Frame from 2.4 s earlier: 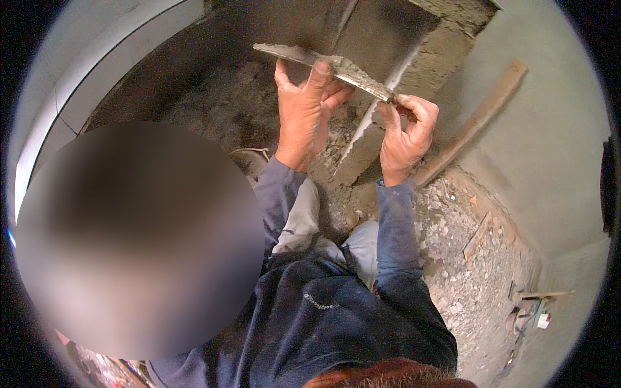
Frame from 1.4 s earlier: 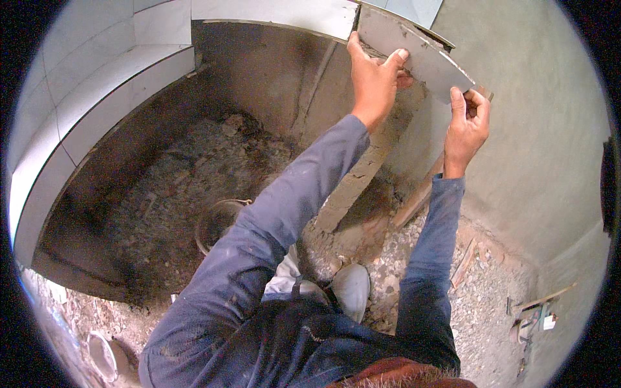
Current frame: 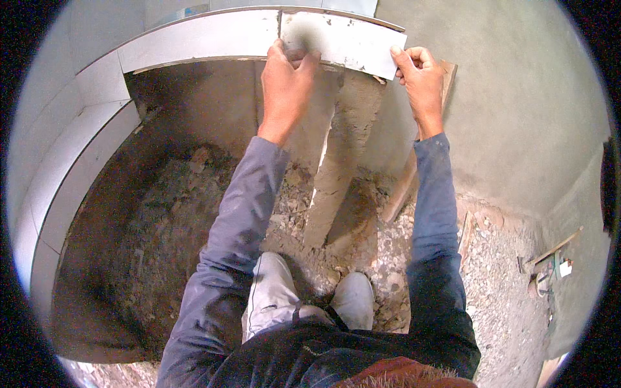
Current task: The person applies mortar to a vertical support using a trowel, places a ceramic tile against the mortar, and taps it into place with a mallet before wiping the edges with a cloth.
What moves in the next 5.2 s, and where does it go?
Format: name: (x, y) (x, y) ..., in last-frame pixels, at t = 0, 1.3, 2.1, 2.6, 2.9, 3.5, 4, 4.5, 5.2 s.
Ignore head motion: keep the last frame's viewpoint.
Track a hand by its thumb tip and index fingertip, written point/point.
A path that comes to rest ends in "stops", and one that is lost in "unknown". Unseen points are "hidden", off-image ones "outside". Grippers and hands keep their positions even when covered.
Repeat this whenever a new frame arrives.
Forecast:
rubber mallet with wooden handle: hidden hidden hidden hidden (385, 349) (427, 309) (460, 143) (386, 115) (337, 98)
left hand: (316, 55)/(282, 39) (352, 64)/(351, 22) (346, 63)/(334, 25) unknown
right hand: (394, 50)/(399, 60) (400, 240)/(404, 236) (377, 310)/(380, 307) (359, 335)/(363, 328) (387, 353)/(391, 351) (446, 283)/(439, 284) (478, 171)/(488, 133) (376, 116)/(386, 87) (320, 87)/(314, 62)

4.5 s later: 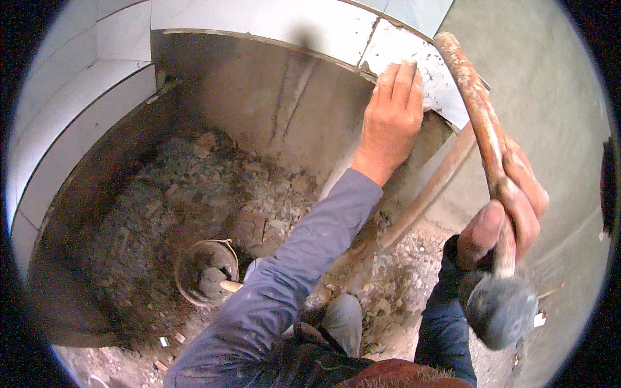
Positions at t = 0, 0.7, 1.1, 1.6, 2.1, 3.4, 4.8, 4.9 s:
rubber mallet with wooden handle: (499, 199) (476, 172) (474, 156) (475, 160) (508, 214) (498, 220) (482, 172) (486, 176)
left hand: (425, 107)/(418, 73) (428, 107)/(430, 86) (429, 106)/(427, 86) (426, 106)/(426, 88) (426, 107)/(418, 81) (417, 103)/(411, 77) stops
right hand: (486, 193)/(506, 172) (456, 148)/(462, 120) (451, 138)/(457, 108) (455, 138)/(454, 105) (494, 232)/(518, 196) (490, 197)/(502, 184) (465, 142)/(468, 117) (466, 144)/(469, 118)

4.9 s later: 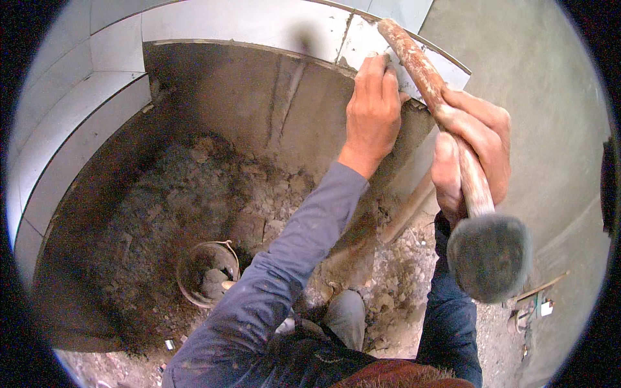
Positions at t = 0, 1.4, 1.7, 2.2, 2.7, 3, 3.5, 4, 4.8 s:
rubber mallet with wooden handle: (464, 157) (502, 231) (493, 252) (471, 217) (452, 160) (439, 154) (474, 202) (460, 260) (457, 256)
left hand: (401, 94)/(391, 73) (393, 95)/(390, 68) (411, 114)/(415, 71) (422, 109)/(419, 71) (416, 106)/(422, 70) (418, 110)/(418, 69) (421, 108)/(421, 71) (386, 96)/(381, 67) (406, 63)/(420, 29)
right hand: (440, 127)/(440, 101) (493, 242)/(504, 221) (491, 272)/(494, 244) (449, 211)/(450, 204) (430, 161)/(435, 150) (425, 163)/(431, 151) (453, 191)/(461, 180) (446, 255)/(443, 259) (467, 265)/(465, 256)

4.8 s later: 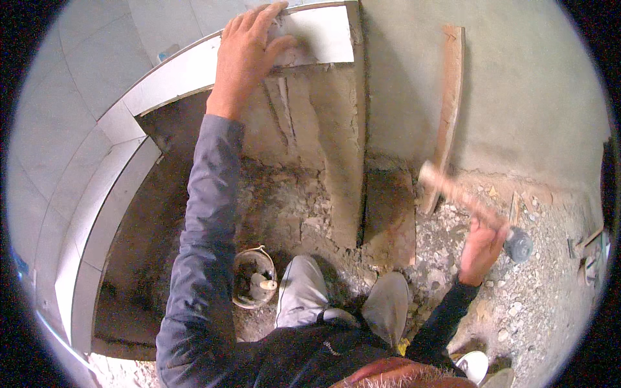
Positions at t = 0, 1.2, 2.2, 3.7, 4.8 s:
rubber mallet with wooden handle: (482, 213) (459, 297) (417, 377) hidden hidden
metal putty knife: hidden hidden hidden (429, 167) (380, 34)
left hand: (294, 37)/(284, 1) (279, 135)/(264, 110) (261, 288)/(266, 275) (246, 314)/(242, 302) (242, 324)/(236, 308)
right hand: (496, 223)/(494, 212) (451, 298)/(451, 298) (400, 343)/(404, 339) (431, 178)/(419, 169) (391, 27)/(360, 26)

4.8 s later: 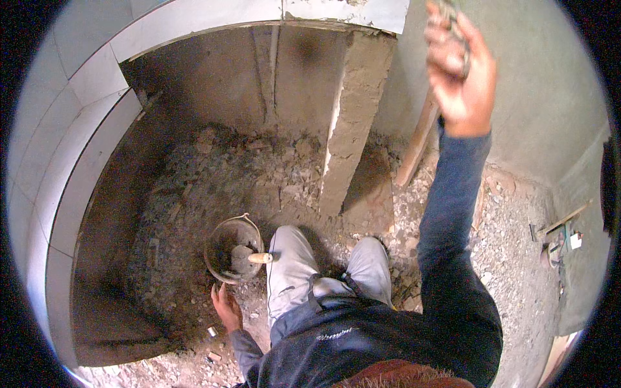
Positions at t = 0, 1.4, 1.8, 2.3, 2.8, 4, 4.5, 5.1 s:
metal putty knife: (451, 24) (368, 69) (342, 60) (339, 55) (313, 51) (308, 18) (236, 219) (399, 239)
left hand: (231, 301)/(223, 284) (225, 313)/(215, 300) (222, 309)/(216, 300) (224, 313)/(216, 298) (218, 306)/(216, 296) (224, 309)/(215, 293) (217, 316)/(214, 311) (213, 296)/(207, 279)
right hand: (465, 24)/(434, 12) (340, 87)/(360, 81) (318, 63)/(316, 65) (328, 52)/(317, 57) (288, 50)/(276, 64) (317, 25)/(297, 33) (240, 220)/(246, 216) (392, 237)/(399, 235)

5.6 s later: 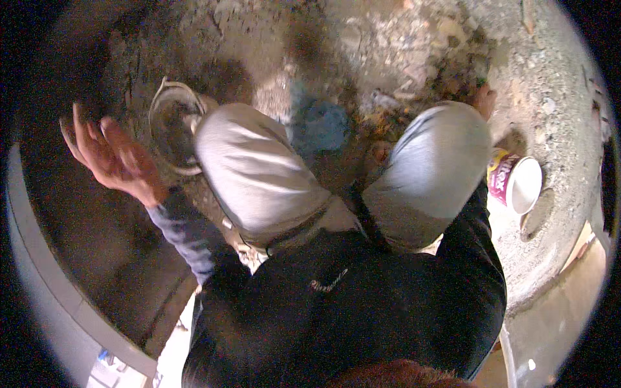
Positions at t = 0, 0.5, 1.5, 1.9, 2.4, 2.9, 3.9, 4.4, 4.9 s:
left hand: (108, 118)/(89, 101) (169, 63)/(155, 21) (235, 24)/outside (244, 24)/outside (248, 21)/outside (249, 23)/outside (253, 23)/outside (266, 21)/outside (263, 21)/outside
right hand: (468, 86)/(478, 87) (334, 88)/(335, 83) unknown

